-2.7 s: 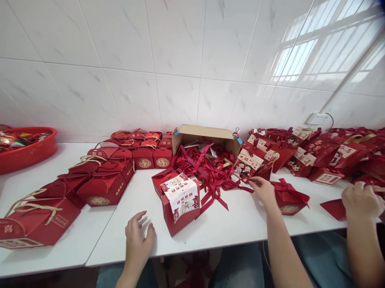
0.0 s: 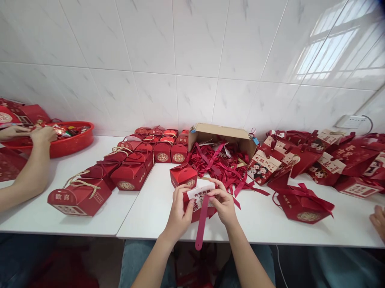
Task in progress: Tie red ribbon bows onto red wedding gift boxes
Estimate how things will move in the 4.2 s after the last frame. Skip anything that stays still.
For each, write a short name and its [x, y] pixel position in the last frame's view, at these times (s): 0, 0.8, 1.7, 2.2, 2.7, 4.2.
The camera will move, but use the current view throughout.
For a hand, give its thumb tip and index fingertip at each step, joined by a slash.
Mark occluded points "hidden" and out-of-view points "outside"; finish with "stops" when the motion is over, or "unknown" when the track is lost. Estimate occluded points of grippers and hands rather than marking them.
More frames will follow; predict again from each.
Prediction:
red gift bag with white printed flap: [200, 202] [200, 201] [200, 208] [210, 246] outside outside
dark red handle strap: [202, 222] [194, 223] [187, 220] [188, 274] outside outside
left hand: [192, 198]/[192, 191] [192, 194]/[192, 190] [193, 197]/[191, 200] [198, 237]/[199, 232] outside outside
right hand: [209, 197]/[208, 196] [204, 198]/[200, 199] [205, 200]/[199, 198] [210, 228]/[216, 223] outside outside

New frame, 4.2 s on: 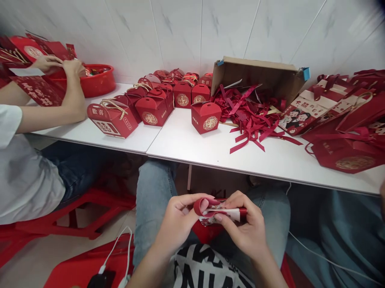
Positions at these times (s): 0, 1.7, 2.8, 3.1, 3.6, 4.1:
red gift bag with white printed flap: [221, 218] [208, 205] [217, 187] [231, 187] [296, 150] outside
dark red handle strap: [201, 206] [187, 200] [208, 173] [220, 176] [296, 137] outside
left hand: [210, 200]/[215, 203] [201, 204]/[202, 193] [216, 175]/[207, 169] [228, 175]/[216, 164] [226, 141]/[214, 127] [198, 129]/[187, 117]
right hand: [219, 214]/[227, 213] [204, 203]/[214, 207] [218, 182]/[225, 180] [225, 199]/[231, 179] unknown

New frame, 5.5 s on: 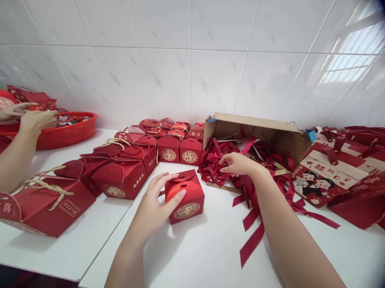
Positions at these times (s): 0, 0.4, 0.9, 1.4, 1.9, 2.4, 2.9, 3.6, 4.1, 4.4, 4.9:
small red gift box with gold emblem: [184, 197] [185, 195] [179, 205] [179, 205] [179, 205] [179, 205] [187, 205] [188, 212] [191, 220] [192, 218] [191, 223]
red satin ribbon: hidden hidden [214, 168] [202, 210] [222, 162] [259, 179] [230, 261] [239, 251] [236, 252] [236, 252] [232, 230]
left hand: [182, 189]/[178, 176] [182, 189]/[173, 176] [171, 190]/[170, 173] [197, 223]/[206, 222] [200, 229]/[194, 254] [198, 224]/[176, 241] [173, 192]/[175, 184] [185, 198]/[192, 189] [187, 204]/[194, 198] [186, 198]/[191, 200] [180, 194]/[184, 198]
right hand: [224, 171]/[221, 168] [215, 177]/[207, 172] [211, 158]/[212, 163] [201, 200]/[193, 181] [243, 126]/[237, 114] unknown

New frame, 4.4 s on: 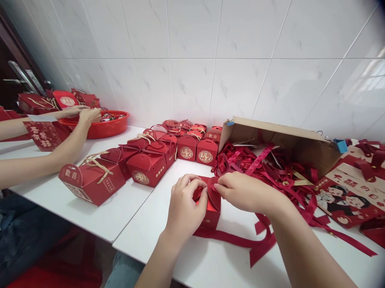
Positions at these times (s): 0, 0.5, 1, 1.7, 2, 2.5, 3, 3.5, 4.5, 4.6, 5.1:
red satin ribbon: [247, 242] [245, 220] [230, 197] [228, 224] [227, 226] [228, 228] [205, 187] [215, 191] [211, 185] stops
left hand: [203, 188]/[207, 191] [199, 183]/[202, 187] [198, 189]/[197, 187] [189, 179]/[188, 178] [190, 179]/[189, 179] [190, 178]/[187, 192] [126, 168]/[134, 170] [196, 189]/[200, 186] [180, 179]/[181, 178] [180, 180]/[182, 180] [178, 186]/[178, 187]
right hand: [218, 186]/[229, 200] [208, 182]/[204, 185] [271, 130]/[265, 131] [198, 179]/[194, 185] [195, 182]/[190, 186] [193, 185]/[190, 189] [225, 187]/[228, 191] [229, 197]/[230, 195] [234, 184]/[242, 185] [234, 183]/[245, 189] [235, 183]/[255, 193]

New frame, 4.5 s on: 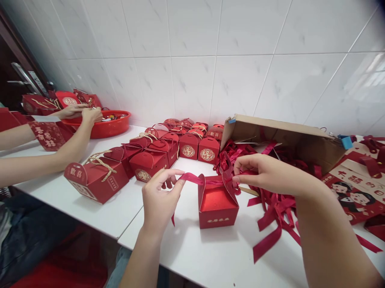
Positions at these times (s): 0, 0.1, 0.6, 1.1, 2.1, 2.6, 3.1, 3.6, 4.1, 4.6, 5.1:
small red gift box with gold emblem: [218, 204] [218, 204] [218, 204] [218, 204] [218, 215] [229, 211] [231, 210] [227, 211] stops
red satin ribbon: [214, 182] [214, 181] [215, 183] [218, 183] [236, 179] [235, 181] [241, 181] [243, 184] [240, 182] [247, 177] [227, 190]
left hand: [183, 176]/[184, 175] [183, 177]/[184, 177] [181, 183]/[181, 184] [193, 209]/[189, 218] [243, 126]/[232, 130] [239, 111]/[230, 120] [247, 102]/[243, 126] [268, 130]/[249, 119] [247, 129]/[249, 120] [237, 122]/[237, 99] [173, 178]/[174, 174]
right hand: [237, 181]/[244, 182] [237, 180]/[248, 185] [238, 180]/[258, 189] [247, 182]/[262, 191] [268, 132]/[267, 123] [277, 125]/[281, 115] [280, 125]/[291, 108] [267, 130]/[253, 136] [271, 145]/[248, 143] [285, 135]/[265, 131] [310, 203]/[308, 205]

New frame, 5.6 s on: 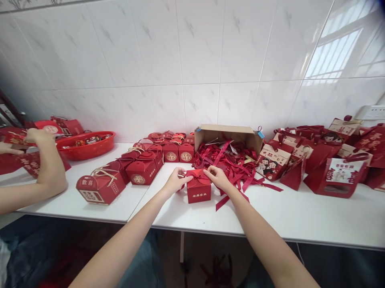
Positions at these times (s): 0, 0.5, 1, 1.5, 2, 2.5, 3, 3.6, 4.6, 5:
small red gift box with gold emblem: [199, 186] [198, 185] [208, 184] [222, 180] stops
red satin ribbon: [198, 176] [197, 174] [208, 176] [223, 174] stops
left hand: [193, 176]/[186, 172] [195, 176]/[187, 181] [206, 174]/[200, 180] [220, 174]/[210, 179] [214, 171]/[210, 182] [214, 172]/[209, 183] [214, 174]/[208, 183] [215, 174]/[208, 177] [214, 171]/[204, 178] [213, 165]/[211, 180]
right hand: [204, 169]/[209, 175] [205, 174]/[212, 183] [214, 178]/[221, 186] [231, 176]/[238, 185] [233, 177]/[247, 185] [234, 178]/[242, 188] [233, 178]/[239, 188] [234, 181]/[239, 192] [238, 180]/[241, 188] [242, 172]/[242, 178]

